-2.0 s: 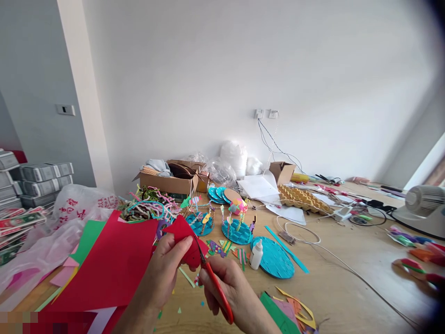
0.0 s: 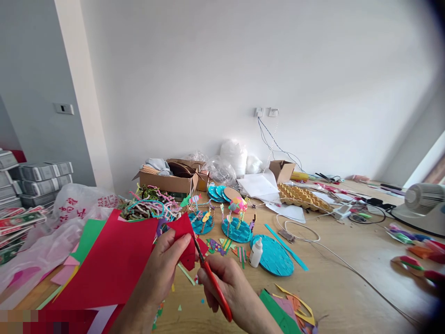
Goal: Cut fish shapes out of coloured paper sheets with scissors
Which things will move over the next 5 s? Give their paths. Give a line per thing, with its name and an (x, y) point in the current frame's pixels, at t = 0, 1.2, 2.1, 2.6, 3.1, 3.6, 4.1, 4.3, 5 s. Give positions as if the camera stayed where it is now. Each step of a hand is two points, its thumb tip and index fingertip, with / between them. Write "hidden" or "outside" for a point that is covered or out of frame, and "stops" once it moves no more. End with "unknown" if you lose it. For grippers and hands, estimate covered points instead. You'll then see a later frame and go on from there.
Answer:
left hand: (190, 234)/(184, 251) (190, 234)/(187, 248) (190, 233)/(189, 246) stops

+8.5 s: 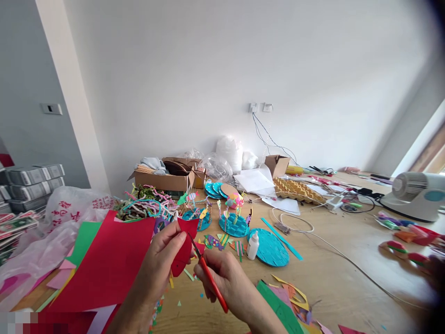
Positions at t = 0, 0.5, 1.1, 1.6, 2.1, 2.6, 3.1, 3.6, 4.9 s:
red paper fish cutout: (184, 246) (183, 248) (182, 249) (182, 247) (185, 247) (195, 250) (199, 245) (202, 246) (204, 247)
red-handled scissors: (206, 270) (207, 271) (205, 270) (206, 269) (206, 268) (211, 279) stops
left hand: (189, 232)/(190, 245) (188, 230)/(190, 242) (188, 231)/(189, 244) (186, 229)/(185, 236) (187, 228)/(187, 227) (192, 231)/(188, 233) (192, 230)/(190, 239) (195, 231)/(190, 245) (194, 233)/(191, 245)
right hand: (194, 267)/(203, 280) (194, 267)/(206, 282) (194, 266)/(205, 281) (192, 267)/(199, 279) (194, 258)/(196, 275) (190, 260)/(194, 274) (187, 259)/(189, 275) (191, 255)/(193, 274) (193, 254)/(193, 272)

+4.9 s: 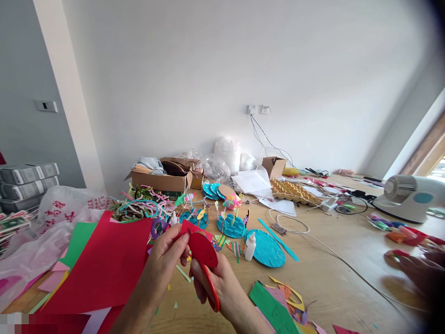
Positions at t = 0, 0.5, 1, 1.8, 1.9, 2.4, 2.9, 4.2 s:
red paper fish cutout: (201, 248) (201, 249) (202, 250) (201, 254) (200, 255) (200, 258) (199, 258) (200, 263)
right hand: (191, 255)/(189, 274) (189, 255)/(190, 273) (188, 256)/(191, 273) (187, 263)/(192, 276) (189, 265)/(193, 277) (192, 273)/(191, 275) (193, 274)/(191, 276) (195, 269)/(188, 274)

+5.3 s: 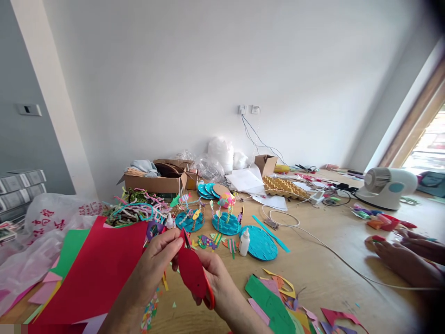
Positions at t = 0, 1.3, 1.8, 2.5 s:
red paper fish cutout: (191, 269) (128, 231) (118, 244) (125, 231)
red-handled scissors: hidden (199, 327) (197, 314) hidden
left hand: (185, 238)/(179, 257) (123, 223)/(107, 219) (116, 225)/(109, 219) (114, 221)/(109, 219)
right hand: (186, 259)/(177, 280) (214, 330)/(209, 317) (179, 244)/(178, 239) (165, 215)/(168, 210)

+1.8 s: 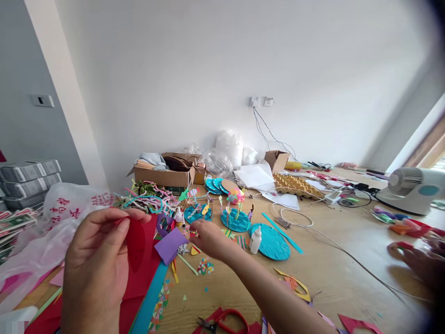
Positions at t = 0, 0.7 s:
red paper fish cutout: (133, 241) (140, 228)
right hand: (190, 240)/(189, 234) (175, 209)/(177, 204)

